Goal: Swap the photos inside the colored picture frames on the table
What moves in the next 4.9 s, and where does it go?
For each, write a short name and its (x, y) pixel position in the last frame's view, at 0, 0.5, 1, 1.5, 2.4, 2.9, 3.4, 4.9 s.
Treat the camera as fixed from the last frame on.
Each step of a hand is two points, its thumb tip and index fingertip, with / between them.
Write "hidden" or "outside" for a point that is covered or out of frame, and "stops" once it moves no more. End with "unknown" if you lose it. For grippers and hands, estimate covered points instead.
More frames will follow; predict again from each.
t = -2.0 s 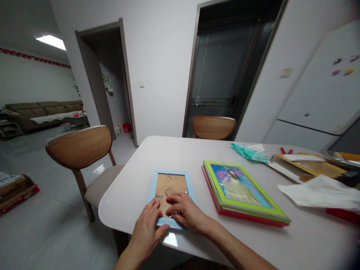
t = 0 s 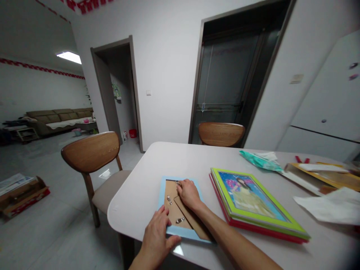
light blue picture frame: (183, 207) (183, 207) (183, 207) (183, 207) (187, 199) (185, 207) stops
brown backing board with stand: (182, 205) (182, 205) (184, 196) (153, 199) (137, 203) stops
pink portrait photo with cream paper insert: hidden hidden hidden (182, 195) (180, 193) (157, 198) (161, 200) (189, 204)
left hand: (174, 240)/(173, 228) (176, 233)/(175, 222) (176, 226)/(175, 207) (141, 197)/(142, 191) (192, 218)/(186, 195) (140, 206)/(136, 195) (143, 221)/(149, 202) (173, 219)/(172, 205)
right hand: (177, 185)/(177, 185) (181, 184)/(180, 179) (188, 202)/(184, 195) (182, 203)/(179, 193) (197, 196)/(200, 177) (202, 206)/(200, 191) (190, 206)/(187, 192) (197, 191)/(191, 185)

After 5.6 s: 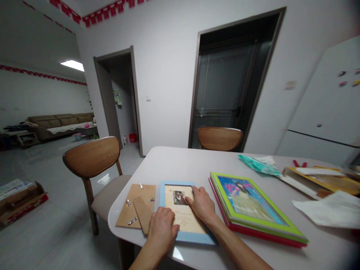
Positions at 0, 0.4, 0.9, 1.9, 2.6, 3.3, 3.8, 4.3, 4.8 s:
light blue picture frame: (184, 210) (184, 210) (184, 210) (184, 210) (184, 210) (184, 210) (184, 210) (184, 210) (176, 204)
brown backing board with stand: (138, 206) (139, 208) (142, 200) (177, 207) stops
left hand: (176, 225)/(178, 219) (133, 224)/(131, 208) (136, 222)/(134, 204) (176, 235)/(175, 227) (176, 242)/(175, 220) (175, 242)/(175, 218) (175, 240)/(176, 219) (175, 244)/(174, 219) (173, 236)/(172, 219)
right hand: (189, 197)/(193, 188) (151, 219)/(153, 207) (152, 216)/(146, 201) (190, 223)/(185, 216) (188, 222)/(180, 214) (189, 205)/(185, 203) (169, 211)/(165, 213) (172, 187)/(173, 191) (182, 178)/(181, 179)

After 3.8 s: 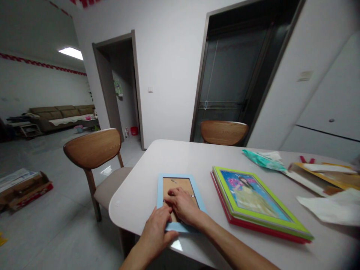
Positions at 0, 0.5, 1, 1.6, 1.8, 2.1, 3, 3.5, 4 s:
light blue picture frame: (179, 201) (179, 201) (180, 199) (214, 176) (251, 181) (255, 189) (186, 163) stops
pink portrait photo with cream paper insert: hidden hidden hidden (219, 175) (253, 179) (257, 187) (186, 162) (184, 163) hidden
lime green picture frame: (253, 197) (253, 197) (253, 197) (253, 197) (253, 197) (253, 197) (185, 179) (183, 167) (183, 167)
red picture frame: (257, 227) (257, 227) (257, 227) (257, 227) (257, 227) (257, 227) (184, 186) (187, 188) (187, 188)
left hand: (176, 232)/(177, 211) (175, 235)/(175, 211) (173, 228)/(173, 211) (218, 188)/(206, 174) (245, 195)/(237, 186) (246, 203)/(238, 194) (172, 172)/(171, 167) (173, 154)/(163, 144) (196, 160)/(176, 136)
right hand: (169, 203)/(166, 205) (174, 180)/(174, 184) (184, 171)/(183, 172) (237, 176)/(234, 165) (269, 179)/(266, 168) (275, 186)/(267, 176) (198, 170)/(197, 165) (200, 152)/(200, 139) (194, 161)/(198, 136)

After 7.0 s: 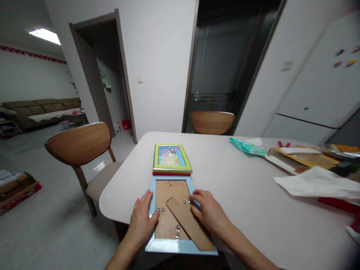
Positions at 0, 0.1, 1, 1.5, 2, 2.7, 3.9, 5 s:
light blue picture frame: (177, 211) (177, 211) (177, 211) (177, 211) (177, 211) (177, 211) (177, 211) (196, 213)
brown backing board with stand: (177, 210) (177, 210) (177, 210) (177, 210) (177, 210) (177, 210) (189, 210) (147, 205)
left hand: (155, 210)/(152, 192) (154, 210)/(154, 193) (154, 211)/(155, 195) (155, 210)/(155, 195) (155, 209)/(155, 195) (154, 211)/(154, 195) (170, 208)/(167, 196) (136, 203)/(137, 190)
right hand: (192, 204)/(186, 199) (193, 201)/(188, 197) (170, 185)/(167, 183) (159, 208)/(158, 206) (158, 206)/(157, 206) (178, 227)/(170, 221) (190, 210)/(182, 198) (211, 196)/(208, 182)

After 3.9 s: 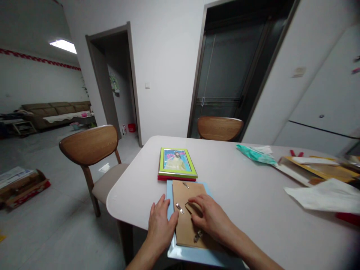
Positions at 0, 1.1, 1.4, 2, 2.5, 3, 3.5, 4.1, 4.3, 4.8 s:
light blue picture frame: (197, 219) (201, 219) stops
brown backing board with stand: (194, 214) (154, 207) (148, 202) stops
pink portrait photo with cream paper insert: hidden (199, 216) (201, 211) (166, 209) (169, 211) (166, 204) (189, 204) (201, 215) stops
left hand: (175, 212)/(172, 200) (142, 204)/(143, 191) (214, 247)/(200, 204) (152, 222)/(149, 207) (162, 238)/(160, 216) (162, 232)/(174, 209) (174, 216)/(169, 198) (188, 248)/(191, 228) (191, 245)/(194, 228) (144, 226)/(151, 205)
right hand: (195, 214)/(187, 202) (217, 203)/(214, 188) (216, 195)/(214, 180) (217, 203)/(213, 194) (209, 201)/(206, 193) (180, 201)/(180, 183) (203, 199)/(197, 186) (213, 202)/(208, 193) (212, 205)/(208, 201) (187, 212)/(183, 203)

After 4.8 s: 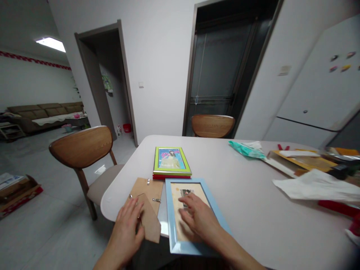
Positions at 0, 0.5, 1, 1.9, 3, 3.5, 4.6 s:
brown backing board with stand: (143, 204) (143, 208) (195, 212) (189, 210) stops
left hand: (139, 227)/(146, 205) (131, 229)/(136, 213) (187, 243)/(189, 224) (183, 263)/(181, 240) (186, 258)/(183, 237) (188, 256)/(182, 222) (183, 254)/(182, 235)
right hand: (182, 210)/(178, 202) (156, 232)/(148, 209) (218, 235)/(203, 221) (193, 199)/(189, 196) (182, 182)/(184, 185) (181, 181)/(183, 182) (176, 207)/(172, 207)

